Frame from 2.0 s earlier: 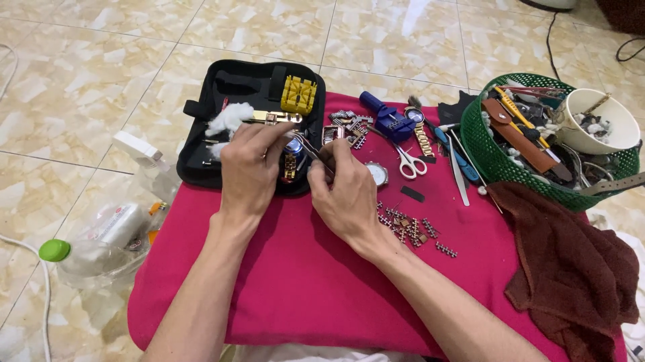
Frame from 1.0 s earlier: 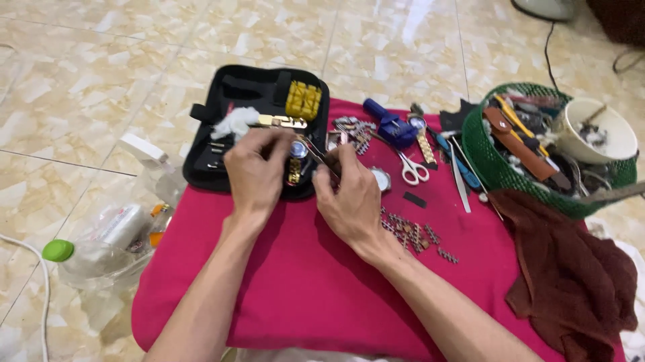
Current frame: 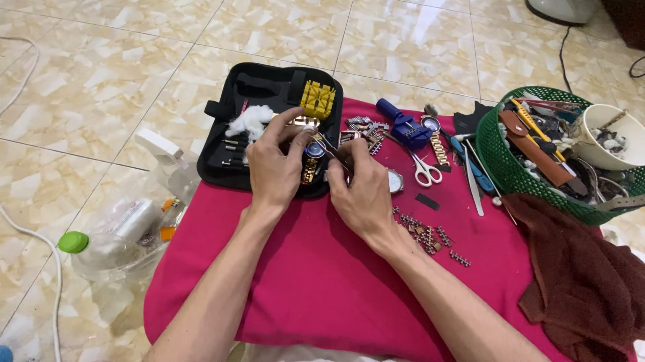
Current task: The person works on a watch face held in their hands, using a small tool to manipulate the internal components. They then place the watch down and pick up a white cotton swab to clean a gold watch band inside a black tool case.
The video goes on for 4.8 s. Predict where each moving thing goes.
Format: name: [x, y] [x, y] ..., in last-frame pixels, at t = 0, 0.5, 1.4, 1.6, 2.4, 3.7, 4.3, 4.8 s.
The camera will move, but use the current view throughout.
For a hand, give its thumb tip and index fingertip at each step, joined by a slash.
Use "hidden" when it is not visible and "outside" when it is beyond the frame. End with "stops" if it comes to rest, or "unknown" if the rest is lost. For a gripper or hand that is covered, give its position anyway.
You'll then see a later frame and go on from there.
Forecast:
metal tweezers: [334, 152] [334, 144] [332, 147] [315, 138] [219, 159] [210, 164] stops
tiny white cotton swab ball: [310, 129] [310, 129] [314, 126] [297, 120] [201, 148] [193, 155] stops
clear spray bottle with white trigger head: [172, 165] [172, 165] [172, 165] [172, 165] [168, 156] [166, 153] stops
left hand: [313, 129]/[304, 109] [318, 134]/[298, 114] [303, 145]/[289, 136] [246, 149]/[244, 133] [190, 175]/[145, 129] [188, 171]/[143, 120] [187, 166]/[161, 122] [191, 165]/[164, 121]
right hand: [335, 162]/[337, 157] [341, 158]/[341, 153] [338, 158]/[338, 154] [323, 154]/[323, 149] [229, 169]/[229, 167] [223, 175]/[223, 171] stops

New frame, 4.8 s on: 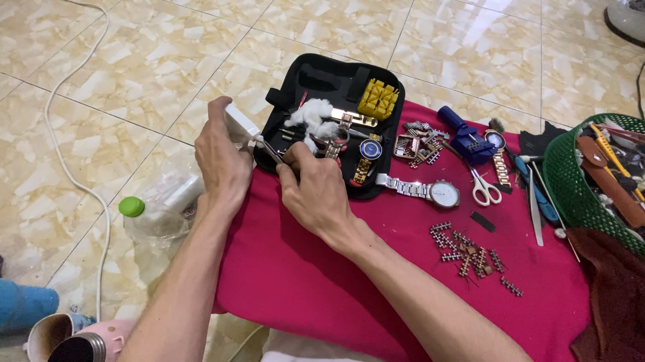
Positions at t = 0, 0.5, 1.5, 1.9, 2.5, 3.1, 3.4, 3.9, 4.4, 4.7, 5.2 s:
metal tweezers: [274, 153] [273, 152] [288, 155] [321, 157] [340, 163] [332, 161] stops
large white cotton wad: [313, 118] [313, 118] [313, 118] [313, 118] [319, 115] [297, 112] [301, 114] [299, 113] [300, 127] [292, 129] [278, 131]
tiny white cotton swab ball: [259, 141] [259, 140] [274, 142] [309, 144] [326, 149] [321, 148] stops
clear spray bottle with white trigger head: [241, 135] [239, 134] [242, 138] [251, 143] [275, 153] stops
left hand: [247, 149]/[231, 103] [246, 146]/[228, 100] [244, 154]/[210, 100] [260, 125]/[262, 110] [298, 137]/[298, 138] [268, 133]/[273, 127] [274, 134]/[279, 127] [290, 123]/[287, 127] [283, 128]/[294, 124] [279, 128]/[280, 131] [267, 140]/[265, 118]
right hand: [284, 164]/[283, 160] [284, 163]/[283, 158] [297, 165]/[295, 162] [331, 171]/[329, 167] [348, 177]/[345, 174] [341, 176]/[340, 173] stops

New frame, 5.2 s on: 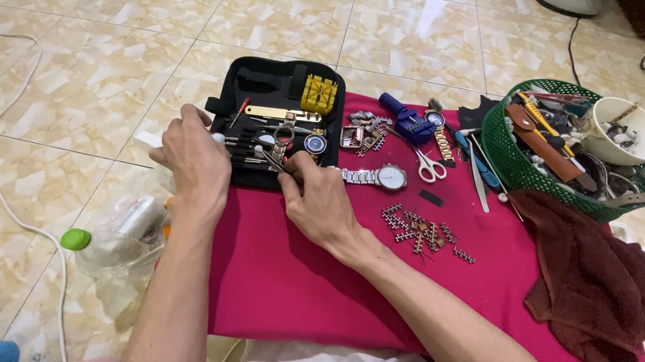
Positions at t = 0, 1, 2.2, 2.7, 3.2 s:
metal tweezers: [273, 162] [274, 162] [427, 174] [432, 170] [440, 168]
tiny white cotton swab ball: [258, 150] [260, 150] [407, 159] [411, 154] [419, 150]
silver watch with white dial: [385, 178] [385, 178] [391, 177] [397, 166] [396, 170]
left hand: [211, 149]/[204, 127] [214, 149]/[219, 130] [388, 189]/[376, 168] [399, 180]/[388, 158] [397, 184]/[385, 165]
right hand: [282, 176]/[281, 172] [286, 175]/[283, 173] [432, 184]/[433, 180] [436, 179]/[439, 175] [445, 175]/[452, 177]

